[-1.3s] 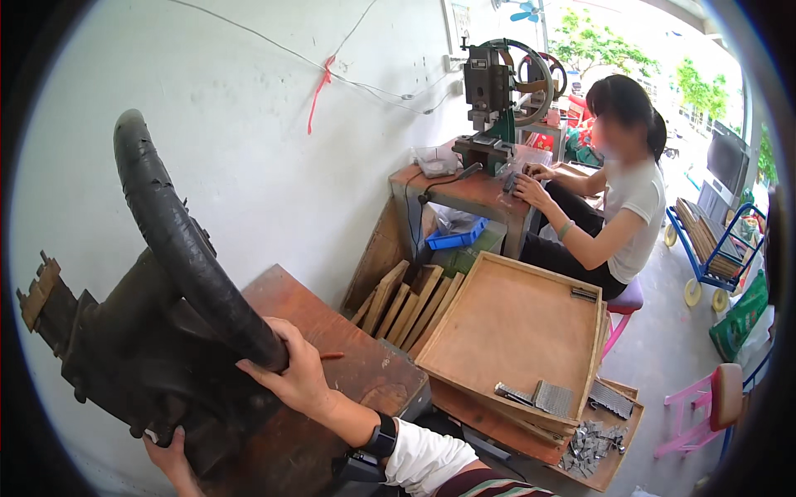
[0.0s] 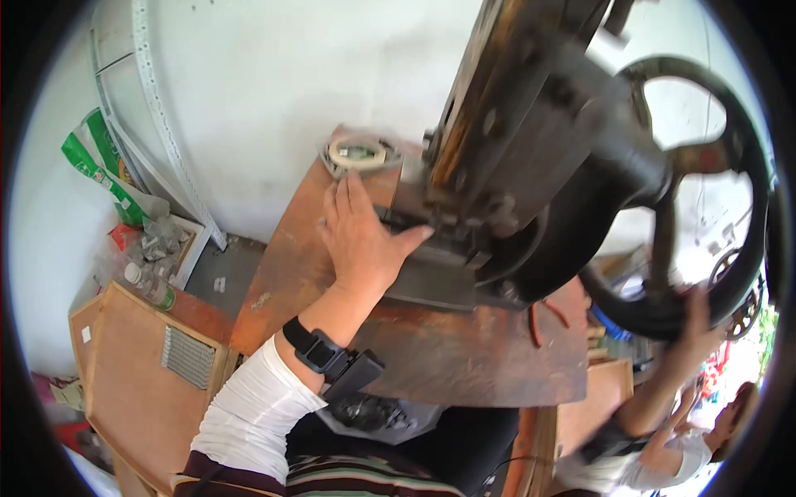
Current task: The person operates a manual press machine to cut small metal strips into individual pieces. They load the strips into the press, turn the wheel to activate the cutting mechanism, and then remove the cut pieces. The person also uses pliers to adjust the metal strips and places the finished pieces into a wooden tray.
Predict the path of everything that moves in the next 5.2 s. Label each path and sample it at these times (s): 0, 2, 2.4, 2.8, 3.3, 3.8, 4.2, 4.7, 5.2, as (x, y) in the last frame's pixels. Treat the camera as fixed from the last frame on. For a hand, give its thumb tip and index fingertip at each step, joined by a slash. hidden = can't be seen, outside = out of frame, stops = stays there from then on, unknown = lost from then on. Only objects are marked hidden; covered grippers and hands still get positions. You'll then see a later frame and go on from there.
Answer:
dark flat metal bar: (420, 231) (331, 297) (308, 299) stops
stack of ribbed metal strips: hidden (442, 220) (435, 231) (427, 229) (412, 234) (364, 311) (391, 357) (391, 348) (384, 347)
left hand: (417, 230)/(353, 172) (330, 298)/(302, 270) (436, 254)/(428, 207) (429, 236)/(417, 203) (422, 249)/(410, 217) (391, 331)/(379, 303) (389, 373)/(385, 341) (387, 366)/(380, 336) (378, 365)/(378, 322)

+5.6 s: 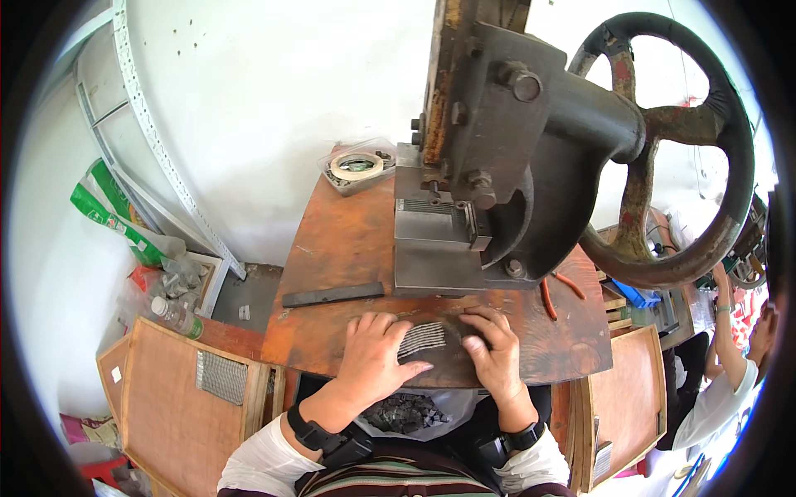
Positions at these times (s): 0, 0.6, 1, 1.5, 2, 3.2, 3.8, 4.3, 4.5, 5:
stack of ribbed metal strips: (419, 339) (414, 340) (413, 345) (400, 338) (377, 373) (405, 341) (416, 347) (420, 335) (381, 334) (383, 357)
left hand: (423, 364)/(411, 325) (412, 364)/(406, 318) (410, 369)/(401, 309) (404, 329)/(409, 325) (348, 335)/(392, 363) (401, 361)/(395, 329) (412, 365)/(403, 330) (433, 347)/(413, 324) (372, 304)/(391, 328) (350, 316)/(398, 346)
right hand: (456, 341)/(464, 317) (432, 358)/(440, 316) (437, 357)/(438, 320) (464, 344)/(466, 317) (461, 341)/(460, 324) (423, 357)/(416, 336) (424, 360)/(419, 321) (448, 348)/(453, 321) (445, 348)/(448, 326) (417, 376)/(435, 350)

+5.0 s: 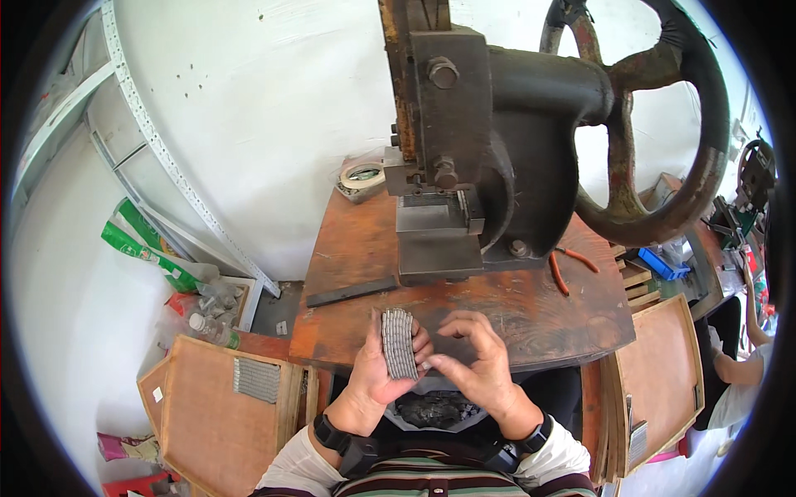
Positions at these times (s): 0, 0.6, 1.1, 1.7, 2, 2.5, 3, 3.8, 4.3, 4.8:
stack of ribbed metal strips: (399, 344) (407, 342) (415, 332) (407, 328) (408, 328) (412, 332) (407, 325) (412, 327) (428, 328) (425, 376)
small shiny metal strip: hidden hidden hidden hidden hidden hidden hidden hidden (451, 318) (495, 352)
left hand: (364, 307)/(410, 331) (367, 312)/(423, 325) (380, 308)/(421, 302) (369, 313)/(408, 303) (370, 312)/(417, 297) (372, 309)/(428, 294) (359, 308)/(418, 290) (357, 308)/(425, 291) (396, 298)/(421, 292) (443, 387)/(445, 375)
right hand: (429, 358)/(443, 331) (415, 356)/(426, 322) (424, 347)/(426, 313) (406, 360)/(407, 342) (422, 345)/(425, 328) (425, 338)/(433, 323) (405, 364)/(404, 340) (419, 352)/(419, 340) (450, 324)/(455, 318) (487, 362)/(487, 354)

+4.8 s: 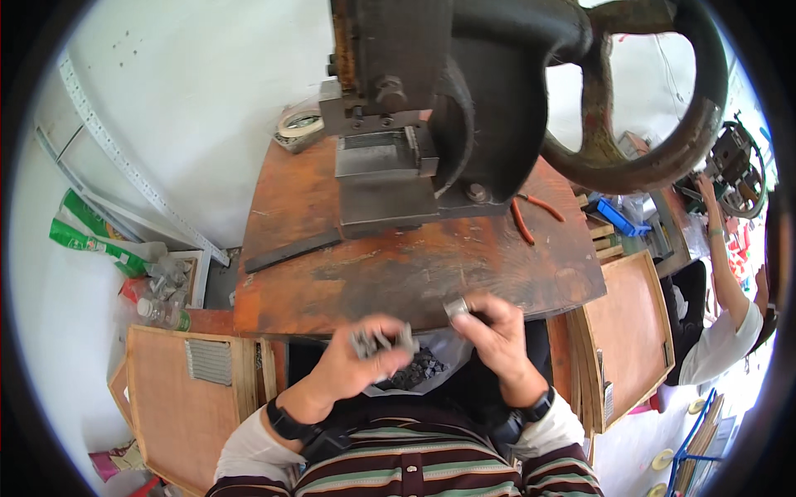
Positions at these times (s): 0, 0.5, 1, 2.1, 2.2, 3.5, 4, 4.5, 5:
small shiny metal strip: (456, 308) (500, 368) (498, 373) hidden hidden hidden hidden hidden hidden
left hand: (403, 352)/(403, 337) (396, 368)/(389, 348) (374, 368)/(373, 350) (309, 350)/(309, 339) (283, 345)/(282, 337) (207, 352)/(198, 345) stops
right hand: (449, 320)/(448, 310) (497, 375)/(496, 371) (488, 387)/(497, 380) (508, 480)/(510, 481) (503, 478)/(504, 479) (489, 326)/(486, 319) (481, 295)/(482, 294) stops

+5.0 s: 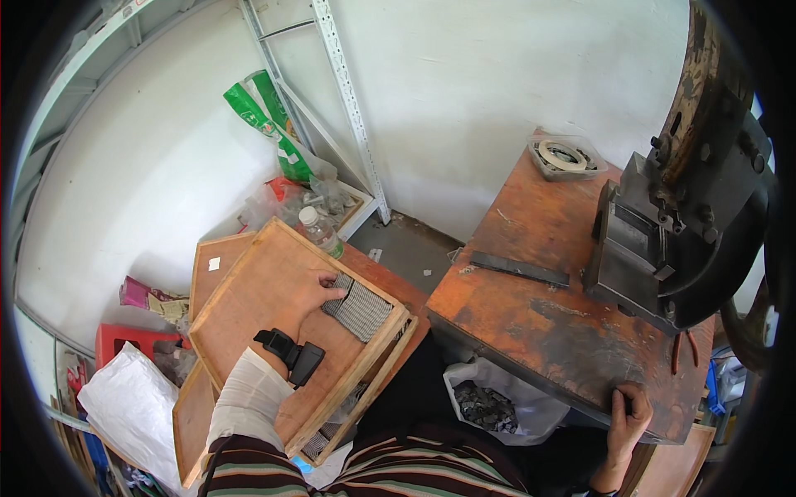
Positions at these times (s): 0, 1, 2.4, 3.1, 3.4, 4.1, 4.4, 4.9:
dark flat metal bar: (520, 270) (520, 270) (520, 270) (520, 270) (520, 270) (625, 242) (628, 229) (625, 227)
stack of ribbed metal strips: (337, 294) (517, 316) (593, 331) (634, 227) (634, 226) (647, 225) stops
left hand: (345, 295)/(339, 279) (508, 335)/(517, 305) (573, 341)/(586, 304) (618, 236)/(623, 207) (564, 249)/(557, 211) (604, 245)/(587, 222) (619, 233)/(595, 203) (611, 226)/(596, 200)
right hand: (617, 395)/(619, 393) (602, 399)/(608, 393) (594, 349)/(615, 322) (654, 253)/(656, 252) (654, 249)/(658, 245) (639, 346)/(656, 333) stops

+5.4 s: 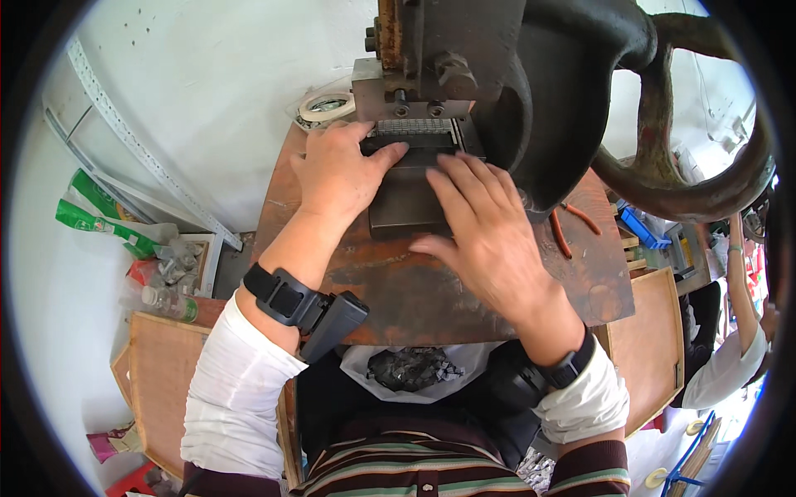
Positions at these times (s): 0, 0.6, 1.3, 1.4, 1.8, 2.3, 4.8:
dark flat metal bar: (408, 147) (380, 151) (377, 147) (377, 147) (379, 144) (387, 142) (402, 145)
single ribbed metal strip: hidden hidden hidden hidden hidden (451, 217) (472, 271)
left hand: (400, 146)/(370, 131) (406, 164)/(378, 136) (401, 164)/(377, 138) (400, 165)/(378, 138) (399, 162)/(374, 134) (397, 152)/(371, 131) (405, 152)/(323, 114)
right hand: (426, 242)/(447, 178) (410, 205)/(446, 122) (426, 169)/(443, 128) (432, 165)/(443, 127) (456, 151)/(449, 132) (494, 215)/(484, 187) (706, 163)/(712, 147)

